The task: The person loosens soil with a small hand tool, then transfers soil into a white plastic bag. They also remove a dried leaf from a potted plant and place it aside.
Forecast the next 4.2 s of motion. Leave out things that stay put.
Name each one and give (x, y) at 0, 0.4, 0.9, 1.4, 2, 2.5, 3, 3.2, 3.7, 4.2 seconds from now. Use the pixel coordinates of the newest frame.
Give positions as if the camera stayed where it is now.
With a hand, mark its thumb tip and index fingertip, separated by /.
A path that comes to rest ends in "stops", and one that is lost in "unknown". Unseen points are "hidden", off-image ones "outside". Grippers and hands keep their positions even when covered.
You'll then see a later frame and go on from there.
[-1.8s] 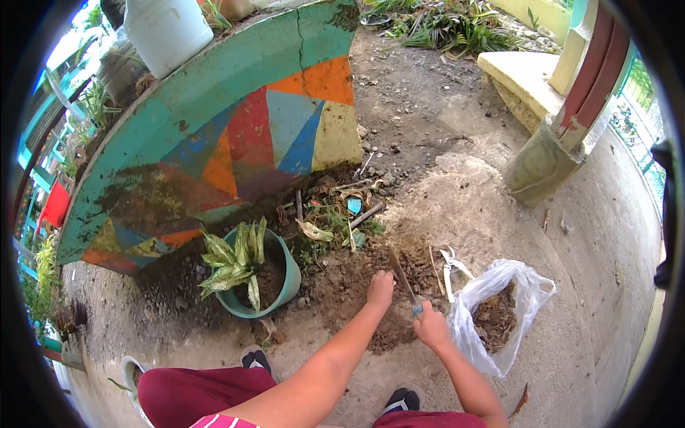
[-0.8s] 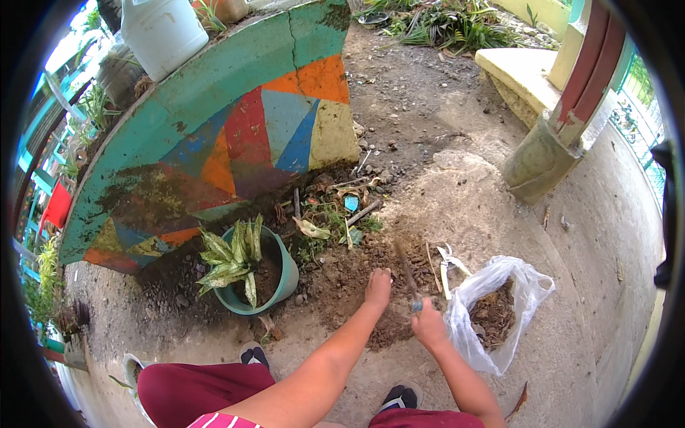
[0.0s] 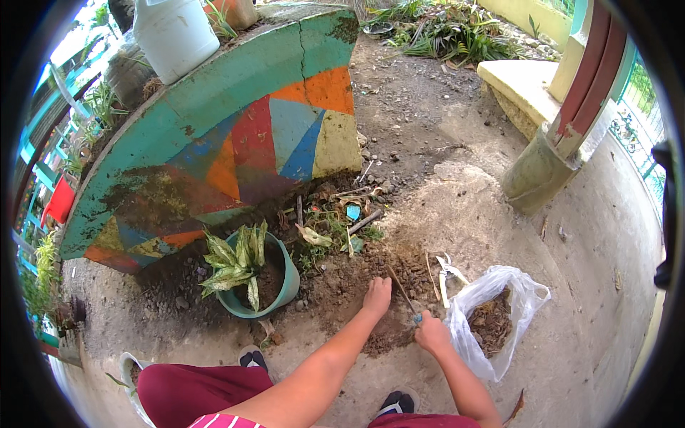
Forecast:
right hand: (420, 328)/(426, 318) (416, 329)/(420, 314) (416, 326)/(419, 312) (414, 322)/(419, 309) (412, 330)/(416, 318) (413, 327)/(416, 316) (415, 330)/(418, 320) (415, 331)/(420, 319) (410, 326)/(414, 316) (407, 327)/(412, 316)

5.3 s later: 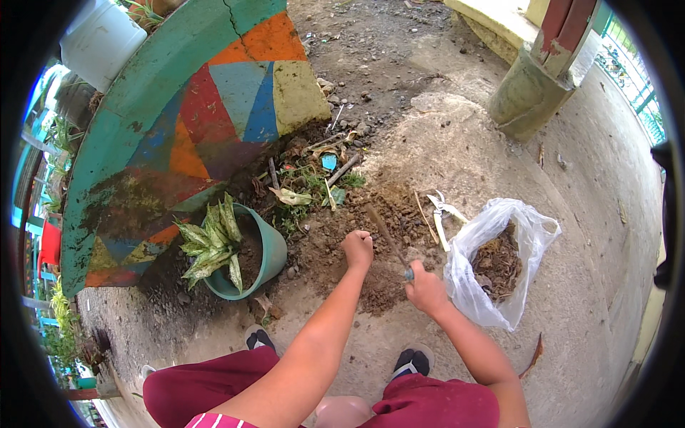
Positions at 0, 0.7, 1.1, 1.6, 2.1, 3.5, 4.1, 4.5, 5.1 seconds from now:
large knife with wooden handle and blue band: (393, 244) (414, 226) (422, 225) (425, 233) (425, 233) (369, 245) (375, 235) (377, 235) (386, 253)
left hand: (366, 236)/(368, 238) (380, 220)/(375, 209) (408, 249)/(405, 234) (422, 242)/(420, 231) (412, 234)/(411, 224) (359, 243)/(353, 237) stops
right hand: (412, 285)/(416, 273) (435, 262)/(434, 250) (431, 257)/(431, 248) (505, 226)/(504, 218) (496, 239)/(513, 227) (380, 274)/(390, 264) (381, 267)/(392, 263) (382, 270)/(392, 264) (395, 277)/(404, 274)

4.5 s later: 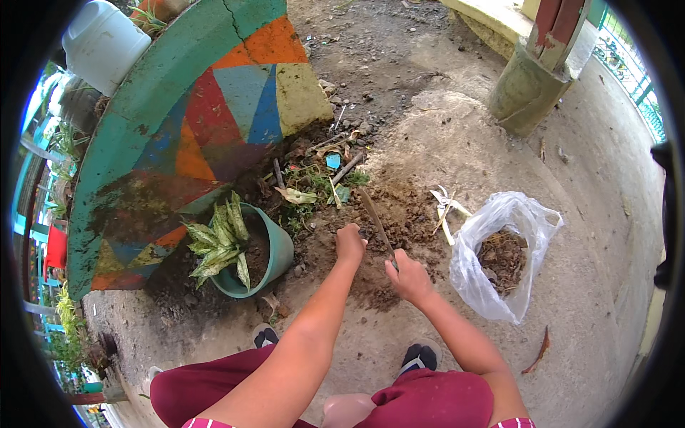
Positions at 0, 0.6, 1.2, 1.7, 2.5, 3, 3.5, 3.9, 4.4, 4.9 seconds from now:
large knife with wooden handle and blue band: (382, 231) (391, 249) (368, 235) (375, 230) (379, 249) (377, 198) (381, 210) (373, 249) (380, 250) (377, 244)
small dark clump of soil: (362, 233) (364, 233) (362, 234) (360, 236) (352, 208) (345, 184) (348, 216) (349, 234) (363, 229) (367, 228)
left hand: (364, 241)/(355, 231) (362, 239)/(356, 234) (361, 240)/(355, 240) (357, 241)/(353, 230) (360, 242)/(355, 234) (356, 200)/(350, 187) (350, 209)/(345, 199) (351, 240)/(346, 229) (363, 234)/(359, 223) (369, 230)/(363, 222)
right hand: (388, 265)/(398, 260) (401, 273)/(410, 270) (386, 265)/(395, 261) (385, 262)/(394, 261) (396, 273)/(405, 269) (398, 235)/(412, 226) (387, 244)/(400, 240) (374, 270)/(382, 275) (380, 275)/(388, 278) (380, 268)/(387, 269)

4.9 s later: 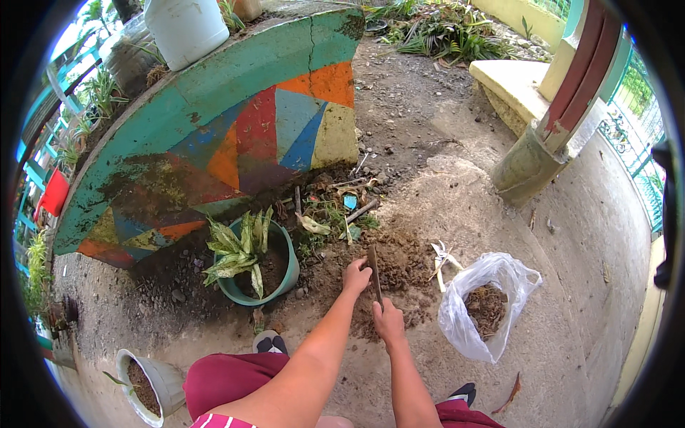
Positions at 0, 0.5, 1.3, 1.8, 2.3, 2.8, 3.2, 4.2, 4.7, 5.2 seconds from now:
right hand: (376, 303)/(381, 305) (378, 307)/(385, 310) (373, 306)/(380, 309) (375, 314)/(381, 317) (376, 314)/(380, 318) (376, 309)/(381, 313) (374, 307)/(379, 312) (378, 305)/(382, 309) (379, 315)/(384, 319) (379, 308)/(383, 312)

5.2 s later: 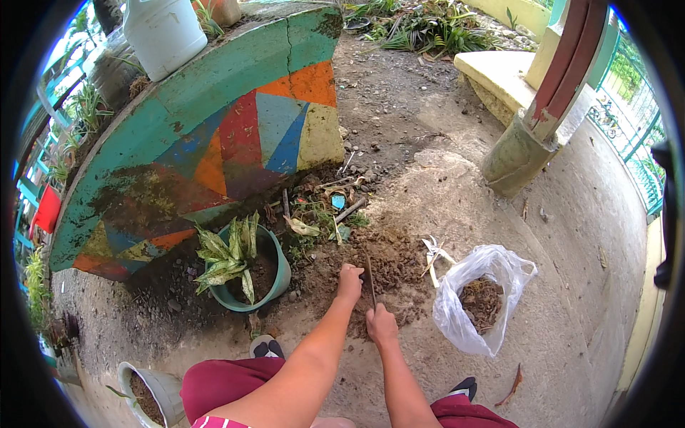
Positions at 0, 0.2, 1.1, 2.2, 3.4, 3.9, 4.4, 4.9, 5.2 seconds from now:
large knife with wooden handle and blue band: (371, 286) (379, 283) (372, 288) (383, 275) (374, 281) (367, 275) (379, 283) (378, 285) (382, 272)
right hand: (374, 307)/(379, 311) (377, 305)/(382, 310) (375, 312)/(379, 316) (373, 298)/(378, 301) (374, 307)/(380, 311) (369, 303)/(375, 306) (377, 309)/(383, 313) (377, 309)/(384, 311) (379, 297)/(386, 299)

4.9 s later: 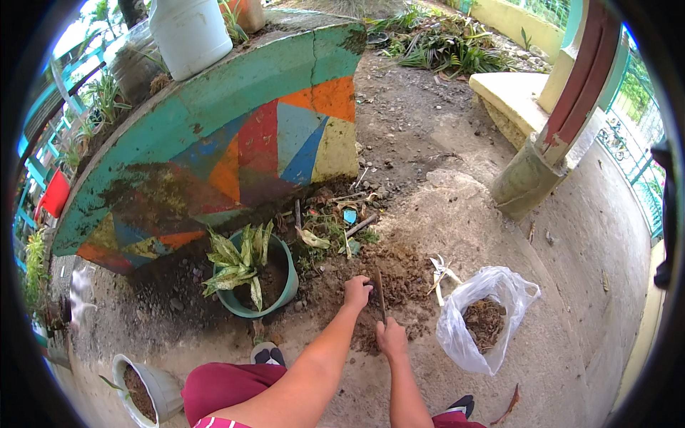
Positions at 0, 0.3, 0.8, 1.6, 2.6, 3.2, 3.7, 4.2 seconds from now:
large knife with wooden handle and blue band: (382, 300) (387, 288) (390, 286) (388, 290) (383, 304) (384, 290) (394, 285) (387, 289)
right hand: (380, 323)/(386, 326) (383, 312)/(389, 314) (380, 312)/(385, 316) (377, 317)/(382, 322) (377, 324)/(382, 330) (376, 313)/(382, 316) (382, 308)/(386, 312) (377, 312)/(381, 317)

